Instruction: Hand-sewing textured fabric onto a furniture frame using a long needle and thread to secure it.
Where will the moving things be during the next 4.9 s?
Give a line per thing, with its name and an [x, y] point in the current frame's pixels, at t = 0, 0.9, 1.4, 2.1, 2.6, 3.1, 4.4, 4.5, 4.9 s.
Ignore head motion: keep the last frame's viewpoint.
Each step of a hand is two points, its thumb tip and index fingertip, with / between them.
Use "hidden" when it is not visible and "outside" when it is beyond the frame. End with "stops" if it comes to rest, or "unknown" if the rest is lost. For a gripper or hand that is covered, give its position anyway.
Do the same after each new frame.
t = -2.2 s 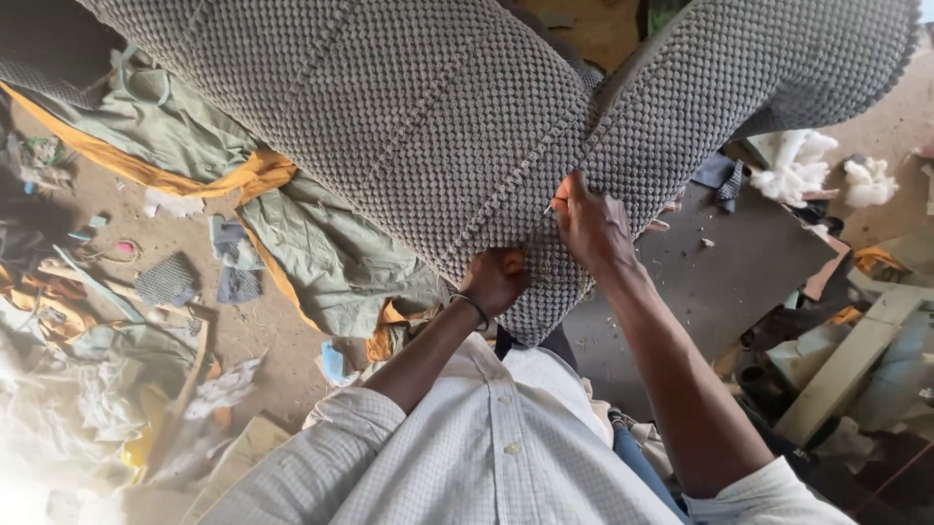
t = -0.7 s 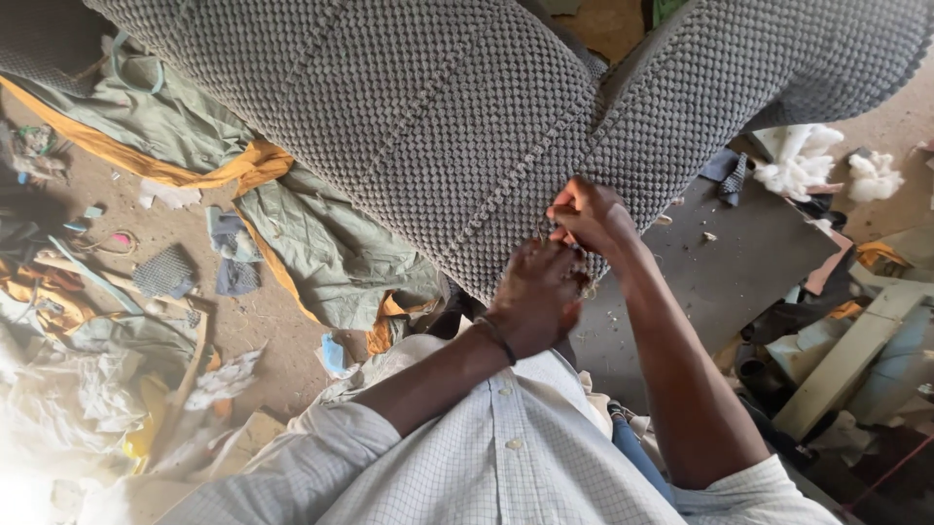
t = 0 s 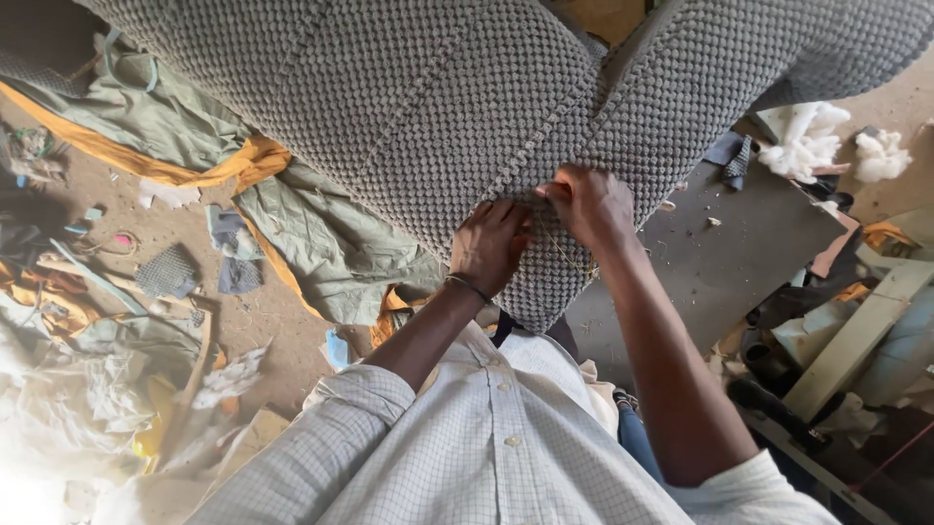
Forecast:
long metal sewing needle: [534, 195] [541, 226] [567, 226] [567, 214] [557, 210] [542, 219] [511, 240] [499, 252] [688, 211]
yellow sewing thread: [566, 260] [554, 207] [556, 212] [527, 251] [521, 245] [523, 248] [537, 216] [548, 223] [633, 273]
left hand: [526, 238]/[526, 218] [527, 246]/[546, 240] [550, 232]/[561, 234] [487, 277]/[473, 278] [488, 282]/[468, 286] [547, 326]/[543, 308] [505, 247]/[510, 232] [497, 266]/[500, 257] [577, 285]/[553, 292]
right hand: [549, 183]/[560, 197] [549, 229]/[539, 211] [586, 234]/[564, 241] [580, 214]/[575, 209] [566, 203]/[560, 200] [550, 209]/[549, 206] [524, 252]/[510, 241] [511, 267]/[502, 265] [720, 201]/[699, 208]

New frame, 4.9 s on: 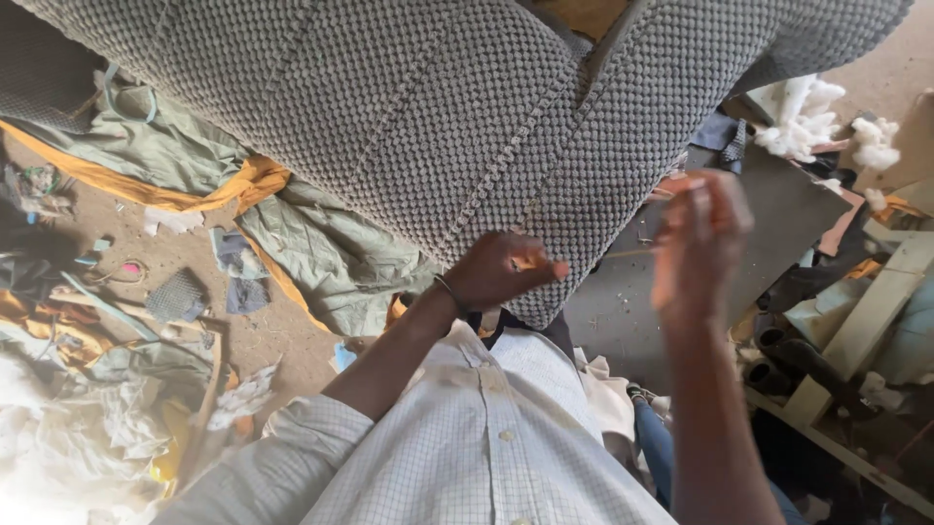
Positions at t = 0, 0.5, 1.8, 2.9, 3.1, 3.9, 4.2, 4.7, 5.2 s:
long metal sewing needle: [668, 187] [562, 211] [523, 223] [502, 273] [712, 207] [517, 227] [516, 233] [514, 223] [511, 223]
yellow sewing thread: [620, 254] [524, 257] hidden [524, 242] [641, 270] [506, 258] [506, 260] [517, 266] [514, 262]
left hand: [564, 269]/[543, 279] [492, 275]/[476, 277] [569, 335]/[550, 306] [499, 280]/[508, 259] [558, 313]/[558, 281] [498, 294]/[482, 302] [503, 312]/[498, 309] [494, 262]/[486, 252] [489, 259]/[490, 238]
right hand: [699, 174]/[679, 183] [575, 213]/[569, 208] [530, 215]/[530, 219] [507, 278]/[495, 284] [752, 208]/[748, 217] [525, 225]/[523, 225] [528, 227]/[527, 227] [522, 232]/[526, 220] [524, 221]/[532, 215]

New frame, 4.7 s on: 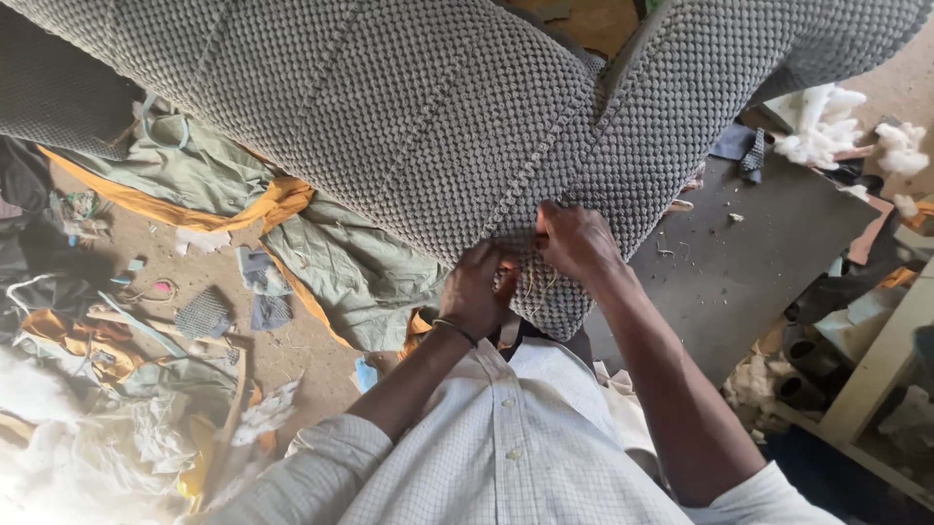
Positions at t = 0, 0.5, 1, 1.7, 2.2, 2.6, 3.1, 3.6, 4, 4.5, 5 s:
long metal sewing needle: [536, 238] [534, 238] [518, 257] [827, 185] [562, 259] [545, 256] [541, 255] [542, 257] [528, 252] [522, 248] [490, 303]
yellow sewing thread: [540, 280] [538, 275] [585, 270] [669, 261] [535, 267] [529, 275] [541, 290] [550, 289] [533, 282] [530, 283] [541, 273]
left hand: [518, 275]/[510, 266] [512, 273]/[514, 252] [519, 283]/[517, 267] [531, 254]/[518, 266] [508, 299]/[488, 305] [529, 306]/[520, 310] [539, 301]/[527, 307] [575, 355]/[571, 314] [507, 304]/[507, 273] [531, 297]/[515, 277] [488, 291]/[488, 304]
right hand: [544, 246]/[548, 234] [547, 235]/[555, 229] [522, 262]/[518, 260] [848, 187]/[837, 204] [572, 259]/[570, 255] [556, 251]/[556, 254] [547, 248]/[551, 250] [548, 251]/[560, 249] [544, 256]/[546, 251] [531, 249]/[541, 249] [496, 317]/[489, 312]

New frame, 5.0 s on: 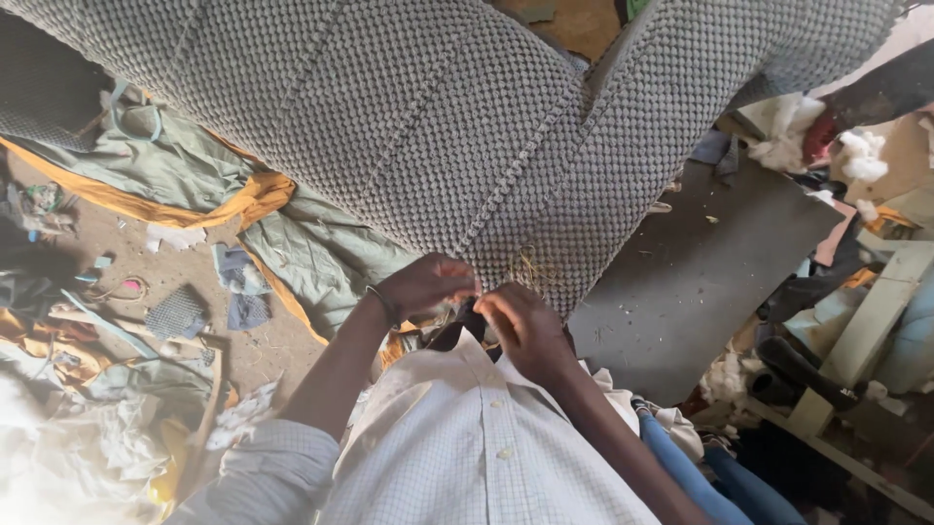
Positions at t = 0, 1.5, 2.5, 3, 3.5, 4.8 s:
long metal sewing needle: [477, 296] [511, 269] [516, 257] [472, 305] [655, 225] [516, 274]
yellow sewing thread: [528, 267] [507, 304] [517, 289] [512, 273] [612, 299] [506, 298]
left hand: [475, 285]/[476, 297] [502, 338]/[489, 332] [492, 278]/[482, 292] [485, 347]/[468, 358] [570, 332]/[558, 322] [501, 304]/[494, 317]
right hand: [484, 310]/[477, 306] [511, 263]/[516, 264] [517, 260]/[532, 259] [479, 321]/[474, 319] [682, 234]/[662, 230] [514, 272]/[528, 269]

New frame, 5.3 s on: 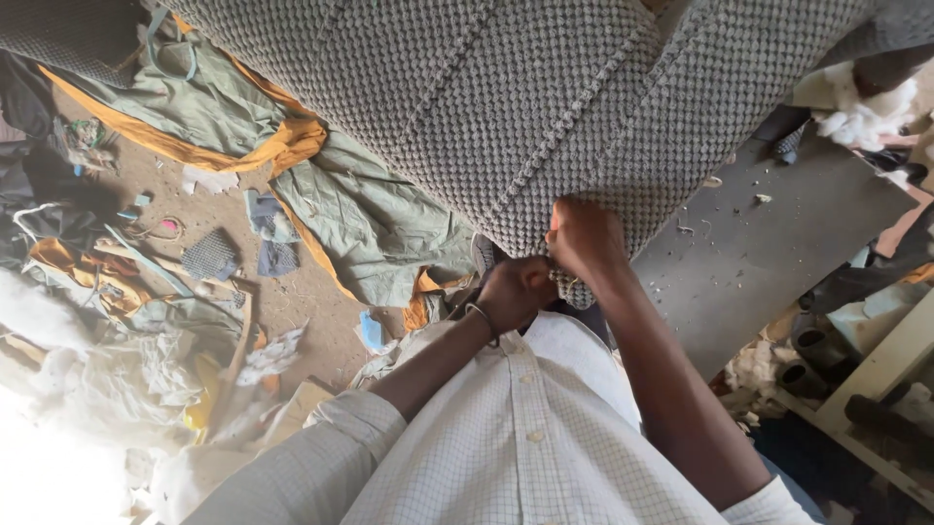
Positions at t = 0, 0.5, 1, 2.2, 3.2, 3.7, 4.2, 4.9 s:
long metal sewing needle: [549, 244] [546, 243] [536, 232] [692, 191] [530, 247] [529, 254] [528, 251] [482, 267]
yellow sewing thread: [552, 271] hidden hidden [550, 249] [516, 265] [512, 263] [525, 268] [613, 264]
left hand: [549, 283]/[543, 287] [584, 345]/[571, 318] [507, 255]/[499, 256] [506, 261]/[480, 274] [511, 273]/[506, 279] [493, 260]/[489, 262] [504, 251]/[501, 263] [486, 272]/[476, 283]
right hand: [551, 231]/[559, 234] [553, 236]/[559, 238] [543, 234]/[557, 234] [712, 190]/[698, 201] [533, 245]/[534, 249] [535, 246]/[539, 247] [542, 251]/[551, 247] [493, 278]/[488, 279]

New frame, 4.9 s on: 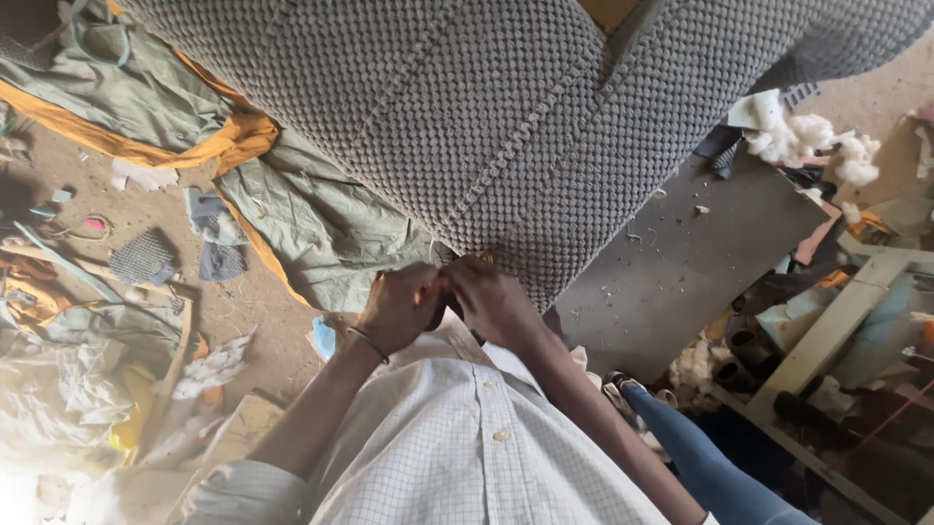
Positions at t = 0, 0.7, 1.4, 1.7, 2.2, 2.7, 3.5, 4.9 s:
long metal sewing needle: [442, 277] [875, 197] [504, 257] [492, 263] [494, 262] [482, 264] [459, 279] [617, 231]
yellow sewing thread: [570, 276] [700, 274] [484, 275] [475, 274] [478, 274] [474, 278] hidden [541, 290]
left hand: [446, 282]/[436, 294] [522, 260]/[507, 286] [464, 272]/[456, 273] [464, 275]/[454, 278] [461, 270]/[451, 278] [461, 315]/[455, 310] [452, 302]/[445, 308] [460, 279]/[450, 280]
right hand: [452, 289]/[448, 289] [889, 223]/[878, 230] [505, 257]/[506, 257] [493, 258]/[495, 258] [491, 257]/[501, 255] [486, 269]/[487, 251] [462, 278]/[458, 260] [627, 233]/[613, 235]

